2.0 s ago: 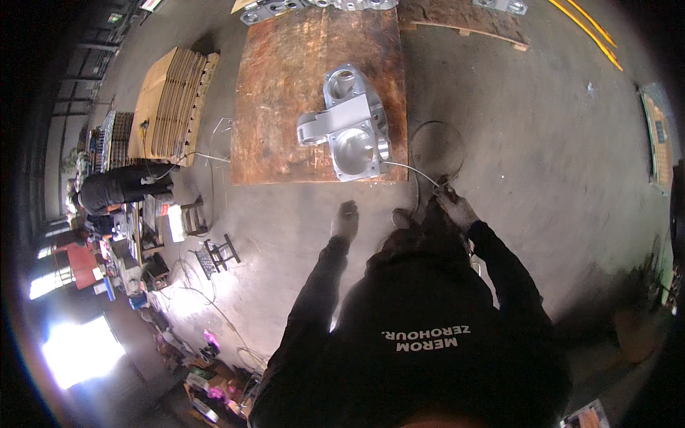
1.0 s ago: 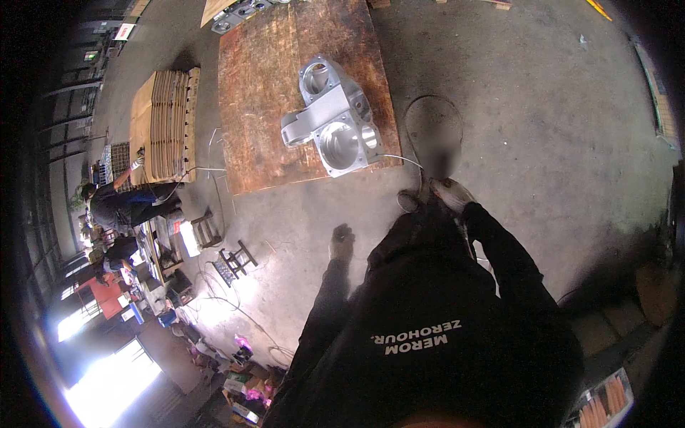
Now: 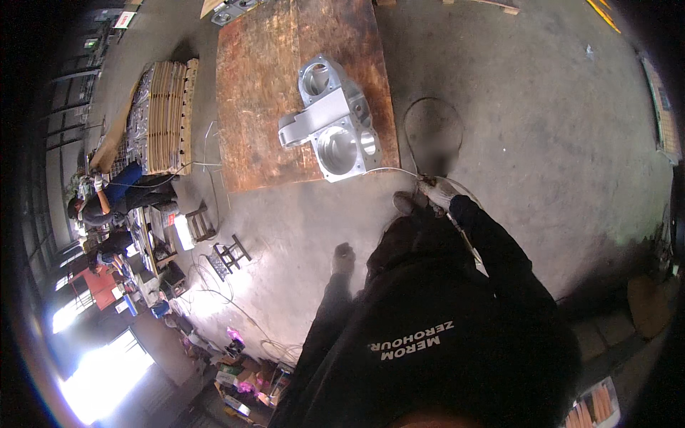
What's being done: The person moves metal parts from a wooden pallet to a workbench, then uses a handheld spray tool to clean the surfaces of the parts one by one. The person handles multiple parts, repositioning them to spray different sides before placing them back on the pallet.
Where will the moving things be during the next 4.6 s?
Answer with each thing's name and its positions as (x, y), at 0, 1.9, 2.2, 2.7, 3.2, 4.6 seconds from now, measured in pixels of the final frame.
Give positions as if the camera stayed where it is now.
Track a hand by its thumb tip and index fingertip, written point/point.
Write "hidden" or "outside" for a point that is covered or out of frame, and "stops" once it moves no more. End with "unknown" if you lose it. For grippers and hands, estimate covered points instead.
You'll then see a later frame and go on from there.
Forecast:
air spray gun with long curved nozzle: (423, 179) (434, 151) (441, 142) (430, 147) (425, 138) (425, 107)
left hand: (352, 252)/(346, 242) (360, 243)/(355, 235) (366, 229)/(358, 221) (356, 229)/(352, 225) (345, 212)/(342, 208) (352, 215)/(347, 211)
right hand: (421, 183)/(425, 185) (434, 153)/(436, 159) (437, 146)/(439, 154) (427, 147)/(429, 151) (425, 141)/(429, 146) (422, 109)/(427, 123)

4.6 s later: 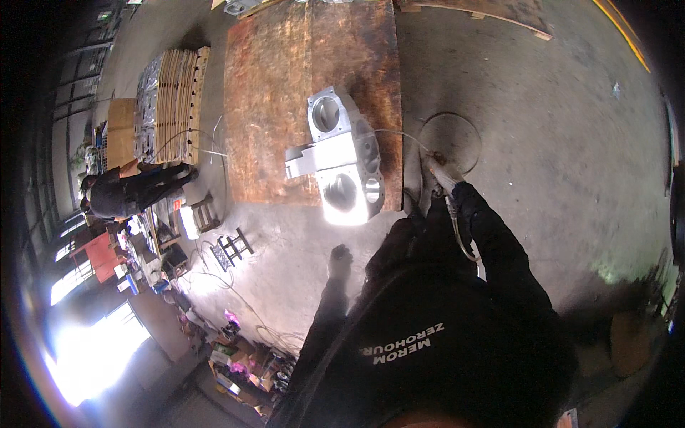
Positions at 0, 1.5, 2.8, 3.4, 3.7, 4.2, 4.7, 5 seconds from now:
air spray gun with long curved nozzle: (431, 154) (435, 141) (427, 145) (423, 141) (431, 141) (428, 161) (425, 163) (419, 151)
right hand: (428, 158)/(431, 170) (430, 146)/(433, 154) (424, 151)/(428, 165) (419, 145)/(424, 153) (427, 147)/(431, 155) (425, 164)/(430, 176) (420, 171)/(423, 177) (411, 163)/(416, 164)

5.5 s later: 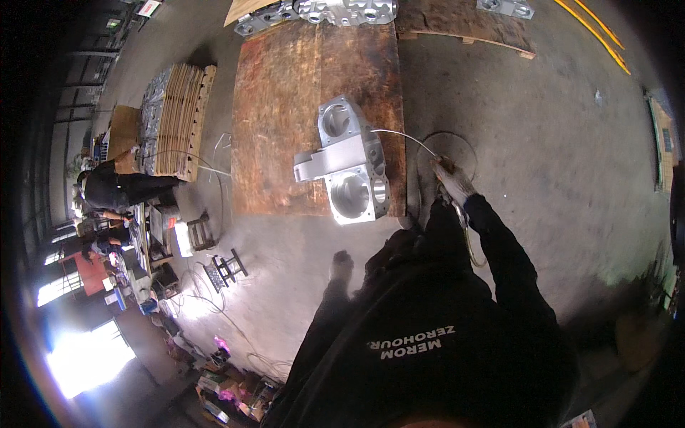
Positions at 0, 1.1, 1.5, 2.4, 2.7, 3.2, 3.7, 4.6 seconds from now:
air spray gun with long curved nozzle: (439, 158) (434, 195) (437, 198) (447, 206) (439, 201) (455, 167) (429, 152) (407, 160)
left hand: (349, 259)/(344, 252) (347, 255)/(346, 252) (346, 260)/(345, 257) (348, 255)/(346, 251) (352, 256)/(349, 251) (370, 275)/(368, 273) (411, 252)/(403, 246) (309, 206)/(314, 213)
right hand: (430, 166)/(434, 174) (433, 200)/(439, 213) (434, 203)/(440, 216) (443, 214)/(442, 212) (436, 210)/(437, 208) (452, 177)/(455, 184) (431, 159)/(430, 158) (414, 162)/(419, 156)

